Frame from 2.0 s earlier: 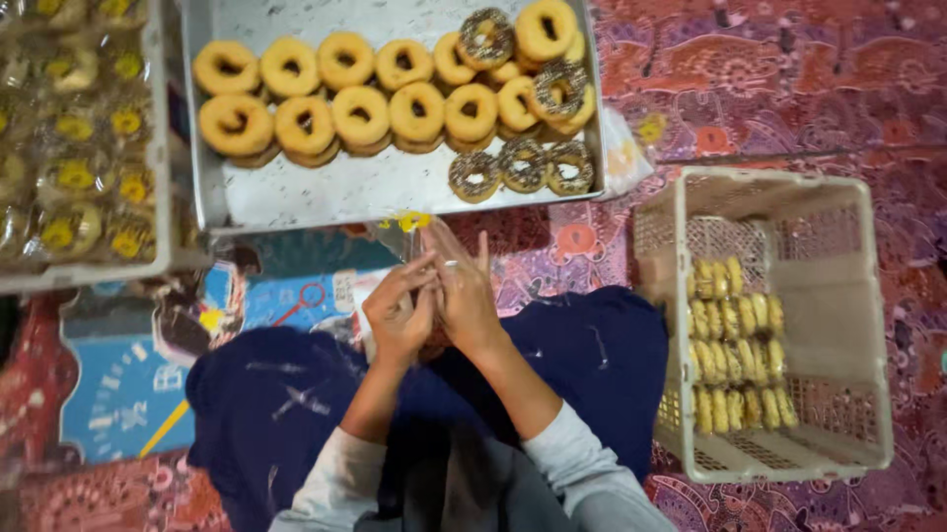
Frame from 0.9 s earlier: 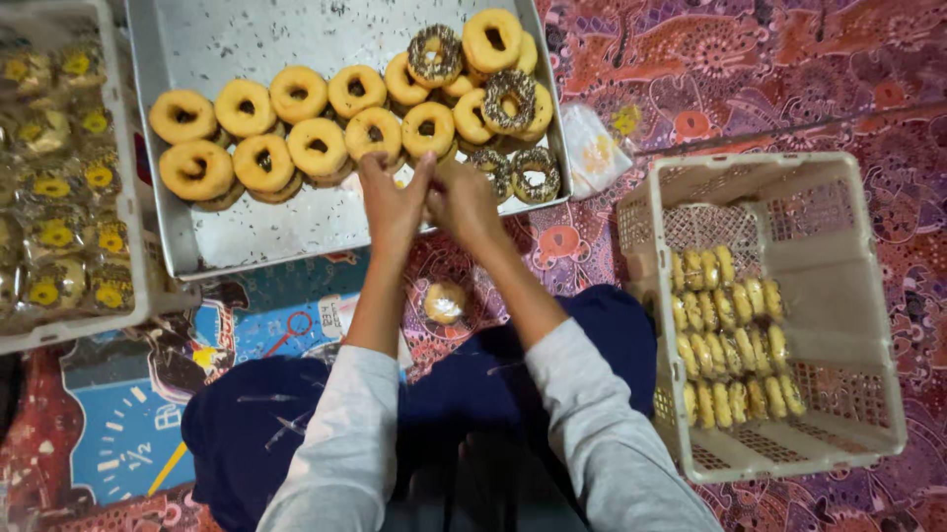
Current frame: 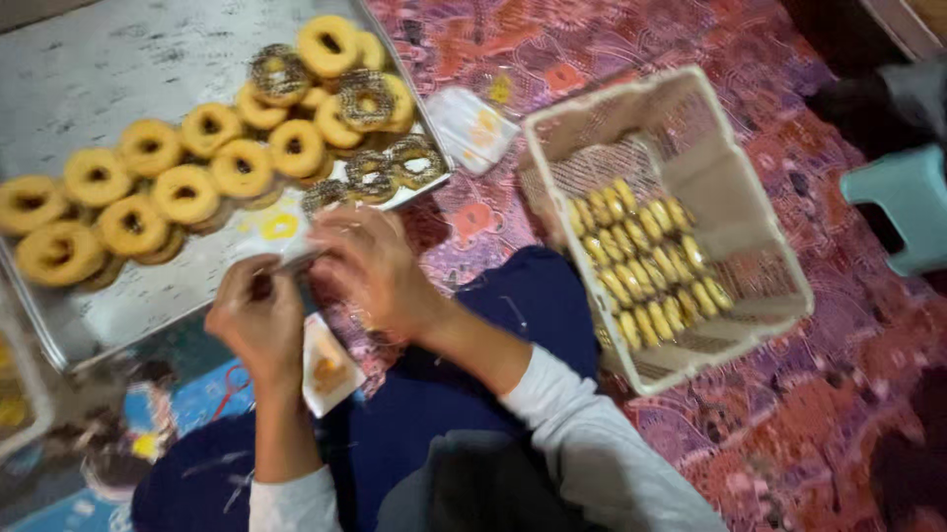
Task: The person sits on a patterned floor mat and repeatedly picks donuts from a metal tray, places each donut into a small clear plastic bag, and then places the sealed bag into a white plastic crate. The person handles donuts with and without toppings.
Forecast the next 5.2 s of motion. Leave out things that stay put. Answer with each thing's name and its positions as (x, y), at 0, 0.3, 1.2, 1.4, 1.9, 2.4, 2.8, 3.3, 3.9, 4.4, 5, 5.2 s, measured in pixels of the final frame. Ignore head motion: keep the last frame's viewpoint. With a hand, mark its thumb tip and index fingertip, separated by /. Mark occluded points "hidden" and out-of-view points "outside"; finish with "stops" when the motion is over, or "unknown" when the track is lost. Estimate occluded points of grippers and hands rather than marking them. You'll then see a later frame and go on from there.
chocolate sprinkle donut: (365, 100) (365, 100) (346, 162) (292, 259) (193, 403) (193, 531) outside (223, 482) (281, 481) (374, 299) (360, 309) (360, 309)
clear plastic bag with yellow logo: (277, 236) (333, 218) (219, 239) (242, 247) (189, 402) (191, 526) (165, 526) (226, 478) (285, 478) (373, 301) (363, 309) (363, 309)
clear plastic bag with yellow logo: hidden hidden hidden hidden hidden hidden hidden hidden (307, 371) (327, 352) (249, 308) (267, 284)
left hand: (277, 270)/(279, 262) (323, 276)/(319, 268) (179, 244)/(206, 218) (173, 254)/(191, 218) (266, 413)/(236, 396) (199, 500)/(199, 485) (177, 522)/(170, 505) (211, 504)/(223, 488) (260, 503)/(264, 508) (316, 346)/(308, 333) (272, 326)/(234, 308) (233, 327)/(169, 320)
right hand: (319, 280)/(311, 263) (340, 276)/(320, 249) (343, 199)/(362, 145) (307, 277)/(311, 228) (255, 391)/(233, 364) (197, 506)/(180, 502) (250, 490)/(219, 457) (238, 439)/(228, 451) (305, 443)/(319, 441) (383, 279)/(385, 264) (288, 324)/(272, 304) (286, 324)/(266, 304)

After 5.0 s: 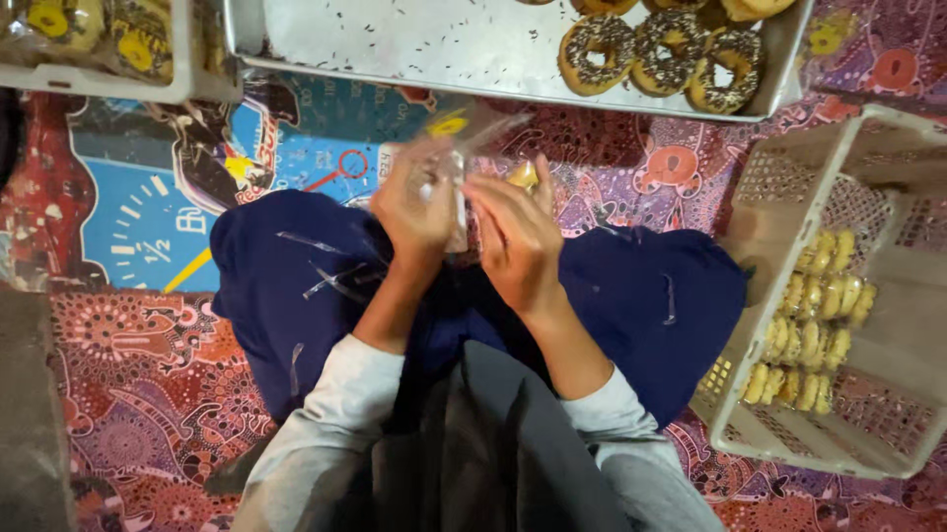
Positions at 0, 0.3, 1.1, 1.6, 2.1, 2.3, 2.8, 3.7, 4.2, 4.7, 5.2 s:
chocolate sprinkle donut: (521, 176) (521, 176) (521, 176) (521, 176) (521, 176) (521, 176) (521, 176) (521, 176) (521, 176) (521, 176) (591, 207)
chocolate sprinkle donut: hidden hidden (503, 139) (471, 122) (357, 281) (313, 352) (297, 327) (335, 294) (301, 264) (488, 243) (581, 228)
clear plastic bag with yellow logo: (521, 174) (521, 174) (521, 174) (521, 174) (521, 174) (521, 174) (521, 174) (521, 174) (521, 174) (521, 174) (587, 206)
clear plastic bag with yellow logo: (456, 145) (505, 140) (459, 106) (460, 129) (355, 278) (317, 334) (297, 309) (331, 283) (298, 262) (487, 242) (576, 228)
clear plastic bag with yellow logo: hidden hidden (419, 24) (366, 144) stops
left hand: (448, 167)/(428, 124) (443, 167)/(372, 103) (396, 51)/(414, 36) (522, 230)/(414, 193) (329, 283)/(335, 272) (298, 301)/(319, 293) (268, 311)/(266, 290) (296, 279)/(301, 272) (256, 276)/(252, 280) (455, 264)/(449, 261) (565, 221)/(559, 198)
right hand: (479, 188)/(482, 157) (476, 186)/(469, 147) (490, 183)/(535, 105) (474, 172)/(495, 96) (377, 273)/(378, 251) (324, 319)/(335, 316) (360, 261)/(348, 221) (348, 248)/(333, 251) (342, 245)/(347, 237) (505, 231)/(506, 214) (582, 227)/(569, 211)

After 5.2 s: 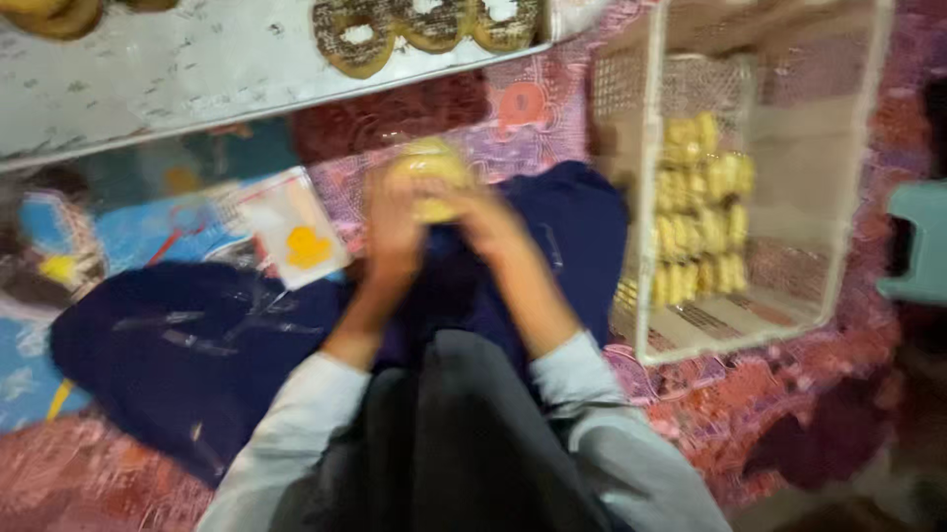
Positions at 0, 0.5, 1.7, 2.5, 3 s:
clear plastic bag with yellow logo: (184, 185) (136, 153) (205, 251) (156, 324) (96, 348)
left hand: (414, 188)/(401, 165) (134, 124)/(93, 116) (189, 187)/(185, 180) (163, 222)/(172, 205) (186, 248)/(170, 238)
right hand: (440, 188)/(429, 173) (660, 152)/(662, 147) (180, 185)/(164, 146) (193, 219)/(168, 164) (189, 243)/(174, 231)

